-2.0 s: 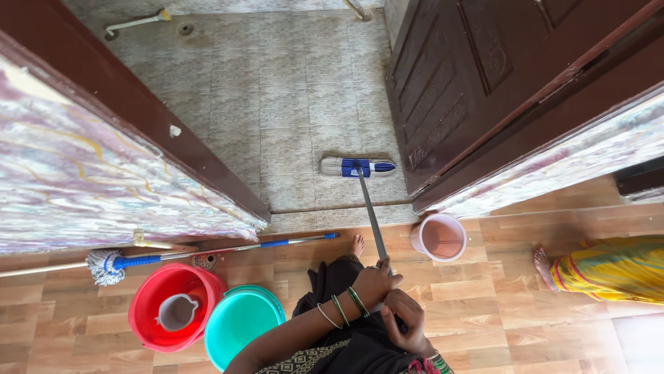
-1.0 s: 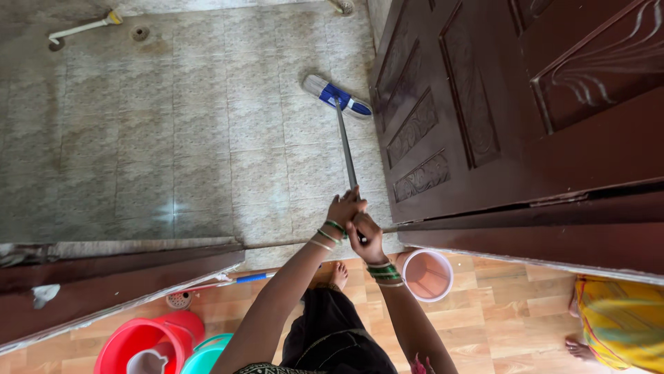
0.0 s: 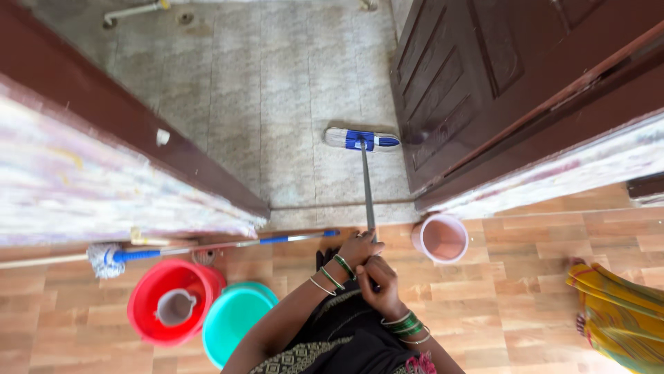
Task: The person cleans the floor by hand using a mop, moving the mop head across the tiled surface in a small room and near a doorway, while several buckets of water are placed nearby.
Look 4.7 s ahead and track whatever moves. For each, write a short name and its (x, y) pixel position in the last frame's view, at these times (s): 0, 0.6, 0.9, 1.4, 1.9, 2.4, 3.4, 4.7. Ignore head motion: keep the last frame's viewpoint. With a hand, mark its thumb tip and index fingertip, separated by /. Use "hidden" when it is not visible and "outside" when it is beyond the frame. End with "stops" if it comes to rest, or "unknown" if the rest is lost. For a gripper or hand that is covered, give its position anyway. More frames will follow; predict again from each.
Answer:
flat mop with blue and white head and grey pole: (362, 143) (355, 223) (364, 215) (366, 185) (344, 133) (349, 143) (350, 175) (337, 189)
left hand: (376, 252)/(378, 249) (454, 352)/(450, 340) (480, 365)/(477, 355) (503, 327)/(500, 319) (436, 215)/(430, 209) (446, 212)/(449, 211) (495, 218)/(492, 222) (453, 215)/(450, 214)
right hand: (359, 267)/(366, 277) outside outside (574, 346)/(554, 337) (447, 233)/(438, 228) (465, 239)/(458, 241) (521, 238)/(518, 230) (479, 236)/(468, 226)

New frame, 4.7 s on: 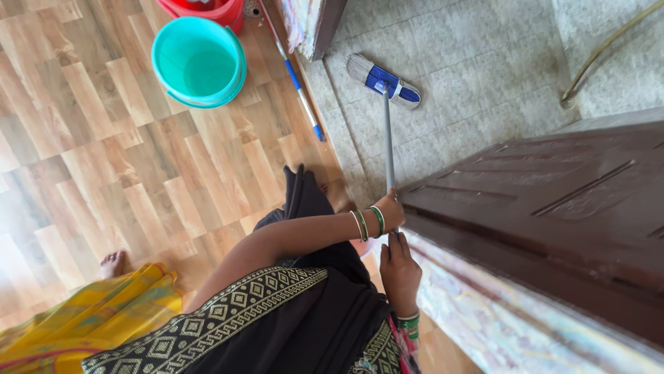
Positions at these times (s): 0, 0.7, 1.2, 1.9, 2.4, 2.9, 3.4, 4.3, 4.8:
flat mop with blue and white head and grey pole: (384, 87) (372, 116) (383, 50) (390, 26) outside outside outside (351, 58) (356, 34)
left hand: (391, 224)/(390, 221) (397, 252)/(396, 249) (386, 191)/(388, 186) (367, 175)/(375, 165) (360, 147)/(366, 140) (350, 79)/(357, 77) (356, 105)/(358, 101) (317, 241)/(324, 239) (316, 226)/(324, 220)
right hand: (386, 244)/(393, 232) (396, 274)/(401, 262) (381, 203)/(386, 194) (367, 180)/(375, 170) (358, 149)/(363, 140) (337, 82)/(346, 75) (345, 107)/(352, 97) (307, 279)/(319, 262) (316, 238)/(326, 232)

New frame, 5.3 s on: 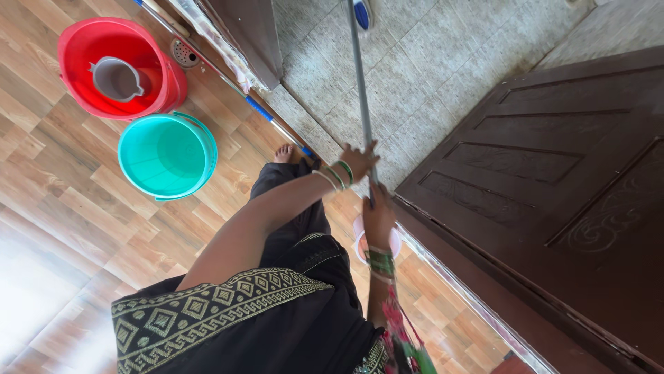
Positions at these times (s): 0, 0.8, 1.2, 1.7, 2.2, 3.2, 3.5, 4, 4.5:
flat mop with blue and white head and grey pole: (351, 6) (351, 93) (373, 119) (395, 52) outside (370, 170) (364, 188) (421, 170) (469, 113)
left hand: (365, 171)/(377, 159) (391, 298)/(399, 261) (370, 331)/(379, 294) (378, 229)/(395, 213) (351, 150)/(356, 144) (277, 334)/(296, 320) (264, 329)/(286, 317) (303, 261)/(311, 248) (348, 182)/(353, 174)
right hand: (366, 197)/(373, 182) (402, 322)/(408, 301) (389, 355)/(385, 322) (387, 257)/(391, 234) (343, 177)/(351, 156) outside/(278, 356) (253, 367)/(266, 346) (288, 269)/(300, 260) (340, 184)/(350, 185)

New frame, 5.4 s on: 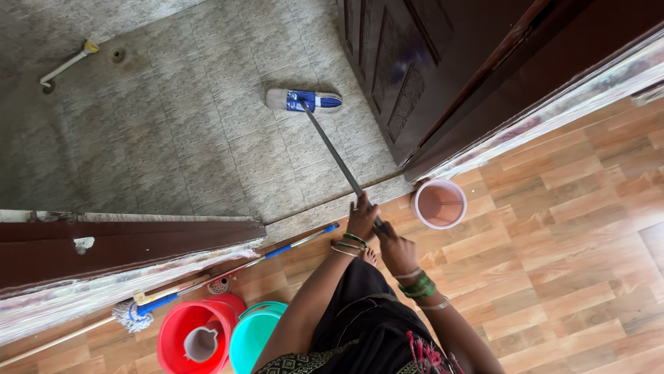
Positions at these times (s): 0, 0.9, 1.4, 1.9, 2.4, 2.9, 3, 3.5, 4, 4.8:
flat mop with blue and white head and grey pole: (303, 103) (313, 136) (313, 66) (324, 42) (350, 32) (367, 56) (369, 57) (371, 62) (375, 84) (375, 138)
left hand: (380, 219)/(377, 209) (362, 310)/(366, 293) (361, 190)/(358, 186) (343, 133)/(346, 123) (352, 131)/(352, 121) (331, 151)/(348, 146) (332, 150)/(345, 147) (334, 127)/(341, 124) (344, 121)/(347, 123) (301, 124)/(295, 129)
right hand: (385, 242)/(375, 228) (357, 304)/(358, 295) (342, 192)/(342, 187) (328, 128)/(331, 111) (330, 122)/(334, 118) (322, 100)/(324, 97) (321, 101)/(323, 99) (330, 83)/(336, 85) (348, 93)/(343, 102) (289, 116)/(296, 113)

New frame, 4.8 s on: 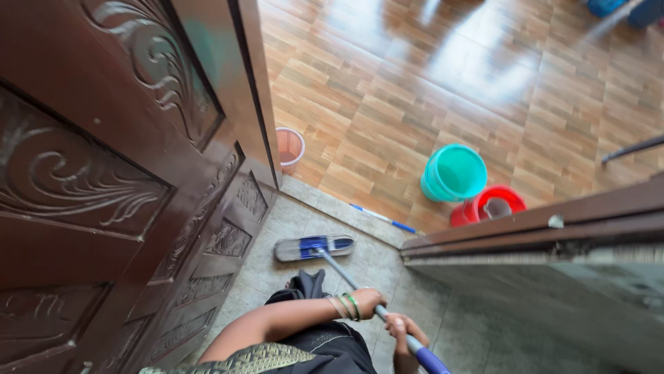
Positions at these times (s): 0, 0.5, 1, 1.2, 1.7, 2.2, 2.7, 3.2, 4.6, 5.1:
flat mop with blue and white head and grey pole: (317, 249) (424, 281) (455, 283) (477, 255) (505, 236) (524, 229) (504, 218) (501, 214) (258, 311) (253, 277)
left hand: (376, 311)/(384, 311) (409, 326)/(416, 325) (423, 296)/(429, 302) (438, 326)/(425, 318) (436, 339)/(420, 325) (439, 308)/(433, 299) (448, 351)/(432, 334) (420, 362)/(412, 351) outside outside
right hand: (399, 319)/(389, 318) (412, 327)/(413, 334) (416, 288)/(416, 286) (412, 277)/(430, 282) (428, 271)/(438, 278) (433, 257)/(440, 263) (444, 283)/(452, 280) (426, 283)/(427, 293) outside (301, 328)/(307, 328)

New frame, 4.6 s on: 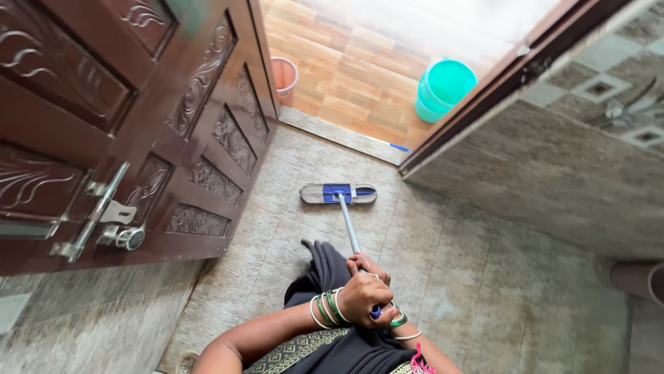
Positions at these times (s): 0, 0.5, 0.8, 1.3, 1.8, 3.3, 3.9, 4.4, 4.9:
flat mop with blue and white head and grey pole: (339, 195) (337, 166) (329, 149) (332, 162) (318, 170) (302, 140) (306, 128) (292, 110) (296, 147)
left hand: (394, 313)/(379, 305) (430, 270)/(412, 263) (452, 239)/(426, 238) (429, 245)/(416, 249) (406, 268)/(392, 271) (371, 162)/(358, 174) (425, 233)/(412, 225) (386, 216)/(382, 214) (421, 236)/(412, 238)
right hand: (354, 281)/(355, 262) (370, 225)/(375, 227) (384, 211)/(390, 209) (394, 237)/(385, 231) (376, 256)/(367, 240) (333, 183)/(332, 174) (380, 214)/(377, 198) (350, 195)/(344, 188) (377, 222)/(369, 214)

